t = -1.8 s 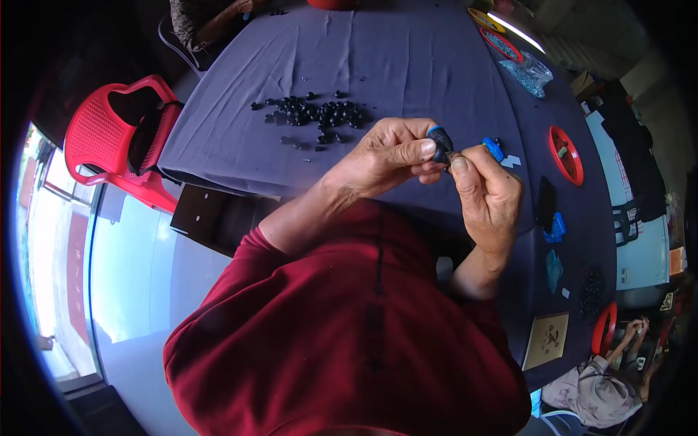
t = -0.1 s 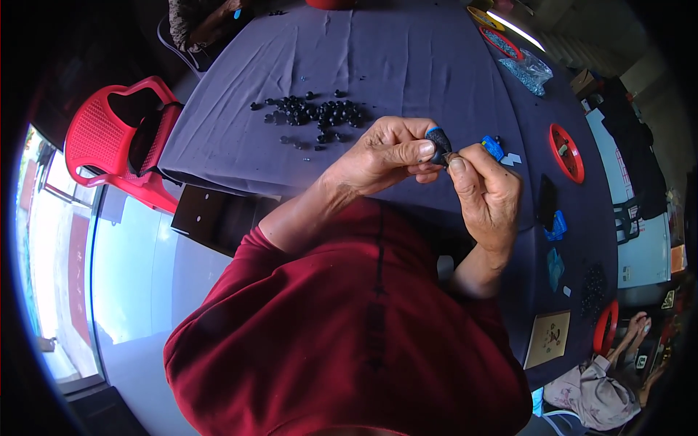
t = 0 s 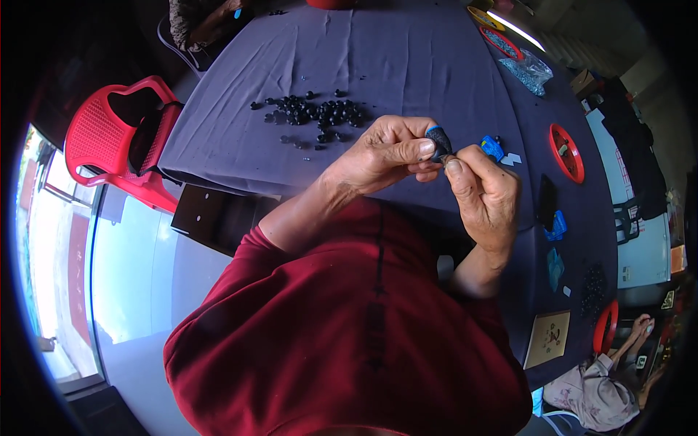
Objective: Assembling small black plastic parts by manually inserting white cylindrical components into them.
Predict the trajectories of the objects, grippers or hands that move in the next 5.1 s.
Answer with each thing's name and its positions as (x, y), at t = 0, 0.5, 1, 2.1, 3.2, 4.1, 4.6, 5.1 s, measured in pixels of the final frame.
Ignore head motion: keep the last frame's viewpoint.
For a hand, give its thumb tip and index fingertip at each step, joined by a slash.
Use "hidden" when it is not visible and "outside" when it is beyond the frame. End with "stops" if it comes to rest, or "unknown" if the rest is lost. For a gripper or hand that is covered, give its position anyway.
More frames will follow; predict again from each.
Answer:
blue and white craft knife: (447, 158) (449, 155) (470, 163) (514, 198) (474, 155) (456, 147) stops
left hand: (432, 144)/(437, 159) (429, 139)/(431, 159) (428, 144)/(440, 160) (445, 166)/(453, 158) (440, 136)/(449, 148) (427, 137)/(442, 149) stops
right hand: (453, 158)/(452, 166) (453, 158)/(453, 163) (436, 160)/(457, 150) (536, 129)/(519, 137) (447, 153)/(456, 141) (458, 149)/(457, 155) stops

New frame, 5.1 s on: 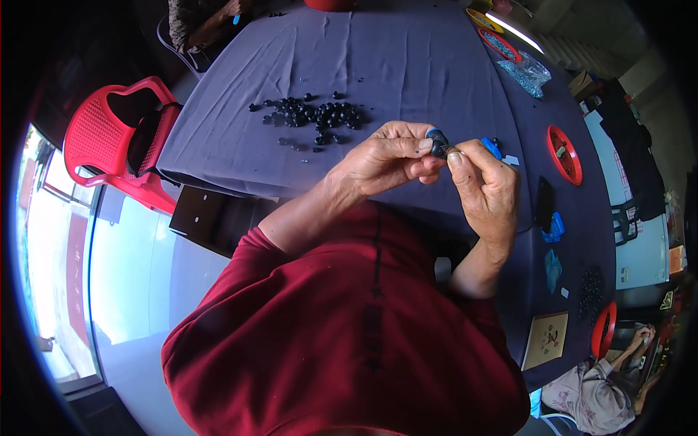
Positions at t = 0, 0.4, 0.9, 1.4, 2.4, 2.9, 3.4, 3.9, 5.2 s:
blue and white craft knife: (452, 149) (441, 159) (446, 154) (467, 167) (421, 116) (428, 128) (436, 141) stops
pile of small black plastic parts: (313, 116) (313, 116) (313, 116) (313, 116) (313, 116) (313, 119) (297, 120) (281, 115) (272, 123)
left hand: (427, 139)/(440, 152) (428, 137)/(438, 150) (418, 134)/(430, 148) (427, 153)/(442, 163) (283, 95)/(285, 90) (281, 103)/(285, 88) (288, 140)/(287, 103) (262, 137)/(262, 116) (199, 180)/(198, 166)
right hand: (454, 150)/(452, 157) (444, 158)/(446, 165) (452, 156)/(451, 163) (435, 169)/(445, 149) (424, 117)/(427, 111) (361, 135)/(363, 99) (318, 136)/(326, 100) (267, 140)/(269, 117) (262, 159)/(260, 132)

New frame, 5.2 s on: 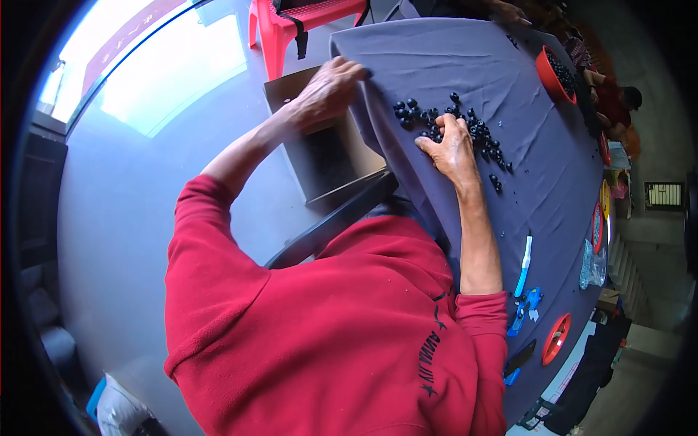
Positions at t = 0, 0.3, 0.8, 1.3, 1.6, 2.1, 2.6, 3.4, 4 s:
pile of small black plastic parts: (458, 129) (466, 128) (489, 142) (476, 135) (459, 126) (454, 123) (454, 123) (399, 121) (362, 120)
left hand: (349, 89)/(363, 78) (390, 97)/(409, 89) (375, 77)/(386, 74) (468, 104)/(467, 100) (452, 101)/(451, 97) (441, 61)/(434, 63) (481, 98)/(478, 96) (432, 97)/(434, 94) (376, 92)/(373, 90)
right hand: (420, 141)/(439, 119) (394, 128)/(410, 106) (433, 133)/(448, 118) (501, 145)/(495, 151) (467, 121)/(465, 120) (470, 192)/(474, 186) (504, 133)/(499, 133) (423, 106)/(424, 110) (367, 133)/(377, 126)

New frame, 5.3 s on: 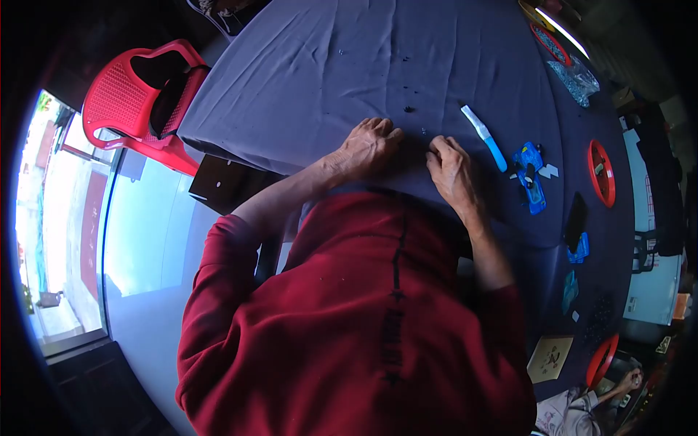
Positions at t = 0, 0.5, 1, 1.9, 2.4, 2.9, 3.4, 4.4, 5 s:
left hand: (395, 149)/(392, 140) (406, 120)/(411, 102) (400, 123)/(390, 94) (368, 213)/(375, 197) (361, 216)/(373, 200) (344, 233)/(355, 219) (347, 231)/(355, 217) (357, 225)/(364, 210) (432, 228)/(442, 224)
right hand: (434, 152)/(438, 151) (472, 144)/(477, 139) (462, 168)/(461, 169) (430, 200)/(421, 174) (440, 198)/(438, 171) (309, 174)/(302, 148) (411, 111)/(391, 113) (570, 194)/(563, 189) (529, 187)/(528, 177)

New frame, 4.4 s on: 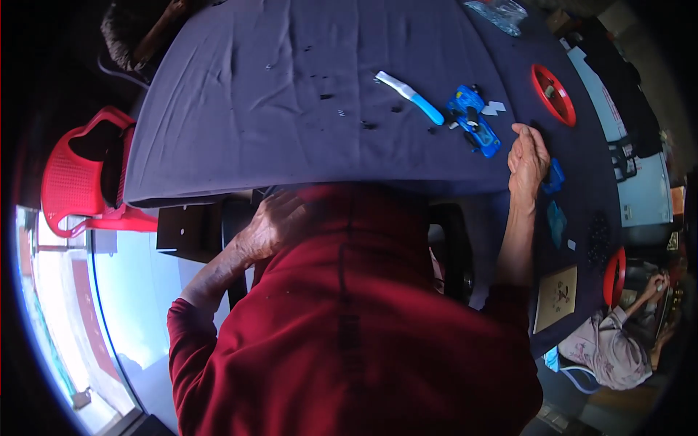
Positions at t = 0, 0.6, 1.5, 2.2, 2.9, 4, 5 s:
small black plastic part: hidden hidden (415, 173) (348, 164) (328, 151) (339, 161) (357, 184)
left hand: (306, 228)/(308, 212) (382, 207)/(389, 200) (409, 170)/(411, 176) (343, 163)/(352, 165) (321, 150)/(333, 148) (333, 158)/(344, 162) (345, 184)/(354, 180)
right hand: (523, 126)/(514, 123) (479, 132)/(474, 122) (418, 179)/(418, 160) (371, 117)/(372, 115) (354, 101)/(357, 104) (345, 159)/(345, 154) (400, 107)/(398, 100)

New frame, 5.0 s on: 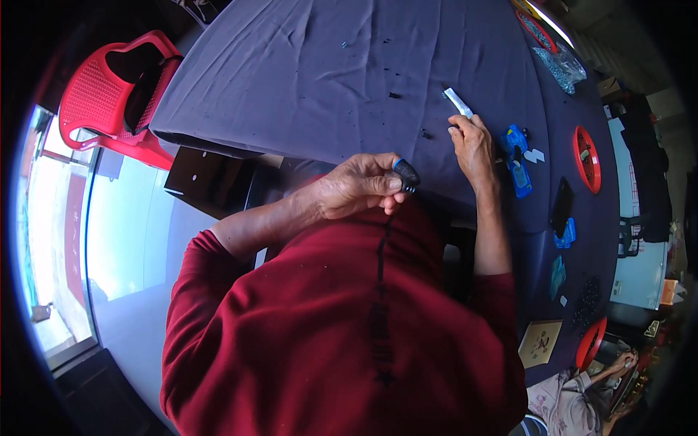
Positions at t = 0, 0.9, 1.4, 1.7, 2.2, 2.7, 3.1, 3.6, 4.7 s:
small black plastic part: (408, 186) (403, 162) (403, 163) (404, 161) (404, 162) (405, 163) (405, 162) (403, 165) (401, 173)
left hand: (398, 182)/(406, 181) (389, 159)/(402, 160) (396, 163)/(405, 161) (394, 159)/(402, 159) (395, 160)/(403, 160) (398, 163)/(405, 161) (398, 162)/(405, 162) (397, 164)/(403, 163) (390, 169)/(397, 170)
right hand: (456, 126)/(456, 119) (425, 162)/(424, 152) (430, 158)/(429, 150) (415, 162)/(415, 154) (423, 154)/(422, 148) (414, 161)/(417, 153) (415, 164)/(418, 155) (413, 163)/(415, 156) (398, 174)/(405, 169)

